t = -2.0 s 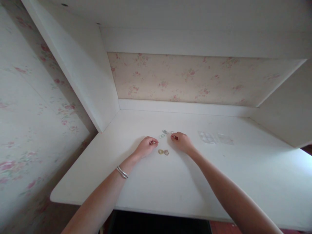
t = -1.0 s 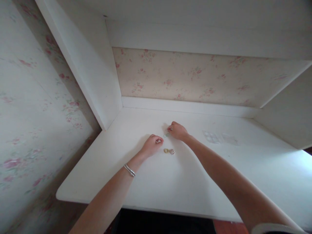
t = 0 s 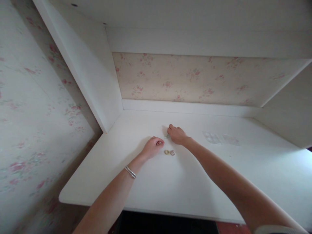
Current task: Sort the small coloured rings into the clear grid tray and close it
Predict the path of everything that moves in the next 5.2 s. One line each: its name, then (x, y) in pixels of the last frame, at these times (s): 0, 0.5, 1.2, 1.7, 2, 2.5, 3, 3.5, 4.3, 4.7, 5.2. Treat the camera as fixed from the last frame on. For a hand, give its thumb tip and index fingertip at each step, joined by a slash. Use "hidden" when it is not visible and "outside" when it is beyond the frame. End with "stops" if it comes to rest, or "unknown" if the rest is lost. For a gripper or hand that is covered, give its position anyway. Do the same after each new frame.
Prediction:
blue-grey ring: (169, 133) (179, 140) (177, 153) (177, 153) (177, 153) (177, 153) hidden hidden hidden hidden hidden
blue-grey ring: hidden hidden hidden hidden (174, 131) (172, 132) (183, 151) (183, 153) hidden hidden hidden
left hand: (163, 144)/(164, 143) (163, 144)/(164, 143) (164, 144)/(165, 143) (172, 133)/(172, 133) (175, 132)/(174, 133) (173, 131)/(173, 133) (183, 152)/(182, 153) (184, 153)/(183, 156) (161, 140)/(161, 140) stops
right hand: (170, 132)/(169, 133) (181, 141)/(179, 142) (186, 151)/(183, 152) (197, 143)/(194, 144) (197, 144)/(193, 145) (196, 145)/(192, 145) (196, 145)/(192, 145) (196, 145)/(192, 146) (177, 137)/(174, 135) (174, 135)/(173, 136) (178, 136)/(177, 138)

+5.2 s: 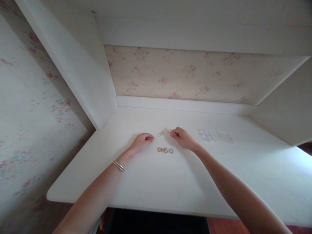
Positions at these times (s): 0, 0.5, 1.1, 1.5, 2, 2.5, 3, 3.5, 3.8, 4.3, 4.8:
blue-grey ring: (169, 133) (173, 151) hidden hidden hidden hidden hidden hidden hidden hidden hidden
blue-grey ring: hidden (170, 132) (170, 132) (171, 132) (173, 142) (175, 151) hidden hidden hidden hidden hidden
blue-grey ring: (172, 130) (172, 130) (172, 130) (172, 130) (172, 130) (172, 130) (172, 130) (173, 135) (174, 145) (172, 151) hidden
left hand: (153, 139)/(154, 139) (154, 139)/(154, 139) (162, 138)/(163, 139) (172, 133)/(171, 134) (173, 142)/(172, 144) (176, 151)/(175, 152) (157, 137)/(157, 137) (155, 140)/(155, 141) stops
right hand: (172, 134)/(171, 136) (176, 150)/(173, 152) (187, 142)/(184, 144) (189, 142)/(186, 144) (188, 144)/(185, 144) (187, 144)/(184, 144) (180, 138)/(177, 134) (175, 136)/(175, 139) (177, 147)/(174, 148) (176, 149)/(173, 151) (166, 135)/(164, 135)

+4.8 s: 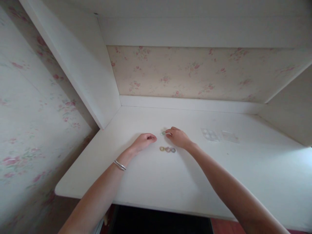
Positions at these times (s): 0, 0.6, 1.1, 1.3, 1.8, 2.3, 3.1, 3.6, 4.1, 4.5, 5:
green ring: (164, 133) (166, 135) (177, 139) (181, 148) (179, 151) (179, 151) hidden hidden hidden hidden hidden
green ring: hidden hidden (167, 135) (167, 135) (167, 135) (168, 136) (180, 151) hidden hidden hidden hidden
green ring: (162, 134) (162, 134) (162, 134) (162, 134) (162, 134) (162, 134) (162, 134) (162, 134) (164, 135) (181, 150) hidden
left hand: (156, 139)/(157, 140) (156, 139)/(157, 140) (156, 140)/(157, 140) (157, 139)/(157, 140) (157, 140)/(157, 140) (157, 140)/(158, 140) (157, 140)/(157, 140) (162, 137)/(162, 137) (167, 136)/(167, 138) (183, 149)/(183, 151) (171, 135)/(170, 135)
right hand: (168, 135)/(166, 134) (169, 135)/(168, 137) (179, 138)/(178, 140) (184, 148)/(183, 151) (183, 141)/(181, 144) (169, 137)/(169, 139) (182, 151)/(180, 154) (191, 147)/(188, 148) (196, 146)/(192, 146) (196, 146)/(192, 146) (202, 143)/(201, 141)

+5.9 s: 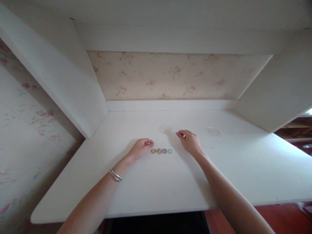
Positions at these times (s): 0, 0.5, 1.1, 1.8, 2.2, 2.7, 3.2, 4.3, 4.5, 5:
clear grid tray: (170, 130) (160, 136) (158, 138) stops
yellow rings: (153, 151) (153, 151) (153, 151) (155, 151) (154, 152) (154, 152) (153, 150) (163, 139) (159, 134) (156, 138)
left hand: (154, 144)/(155, 144) (153, 148)/(154, 148) (154, 151)/(155, 152) (155, 153)/(156, 153) (155, 152)/(156, 153) (152, 145)/(152, 145) (154, 136)/(154, 135) (152, 153)/(153, 153) stops
right hand: (178, 133)/(177, 134) (168, 140)/(166, 142) (168, 143)/(165, 144) (170, 142)/(166, 140) (170, 143)/(166, 141) (160, 151)/(158, 152) (156, 153)/(154, 153) (165, 140)/(163, 140) (162, 135)/(160, 135) (166, 135)/(164, 136)

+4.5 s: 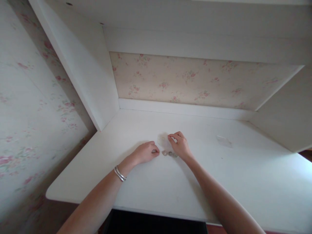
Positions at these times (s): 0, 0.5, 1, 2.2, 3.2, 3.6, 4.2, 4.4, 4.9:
left hand: (158, 153)/(159, 154) (159, 152)/(159, 152) (158, 145)/(159, 145) (154, 140)/(162, 137) (157, 150)/(159, 148) (158, 152)/(158, 153) (158, 152)/(157, 154) (158, 152)/(157, 154) (157, 150)/(157, 151)
right hand: (170, 137)/(168, 137) (174, 138)/(172, 138) (165, 151)/(162, 152) (168, 144)/(166, 144) (175, 139)/(172, 140) (175, 142)/(171, 144) (175, 144)/(173, 147) (174, 143)/(174, 147) (167, 132)/(166, 135)

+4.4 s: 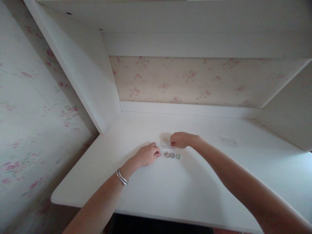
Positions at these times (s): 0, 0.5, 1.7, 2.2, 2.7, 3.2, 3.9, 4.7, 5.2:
yellow ring: (160, 153) (159, 152) (168, 139) hidden hidden hidden hidden hidden hidden
left hand: (160, 154)/(159, 156) (159, 152)/(159, 153) (166, 139)/(166, 140) (166, 149)/(166, 150) (164, 149)/(165, 149) (164, 152)/(165, 153) (167, 155)/(168, 156) (166, 157)/(167, 157) (165, 154)/(165, 155)
right hand: (177, 145)/(176, 149) (169, 134)/(168, 136) (176, 151)/(174, 153) (170, 155)/(167, 155) (169, 156)/(167, 158) (168, 156)/(167, 157) (172, 144)/(169, 143) (176, 147)/(174, 147) (177, 147)/(173, 148)

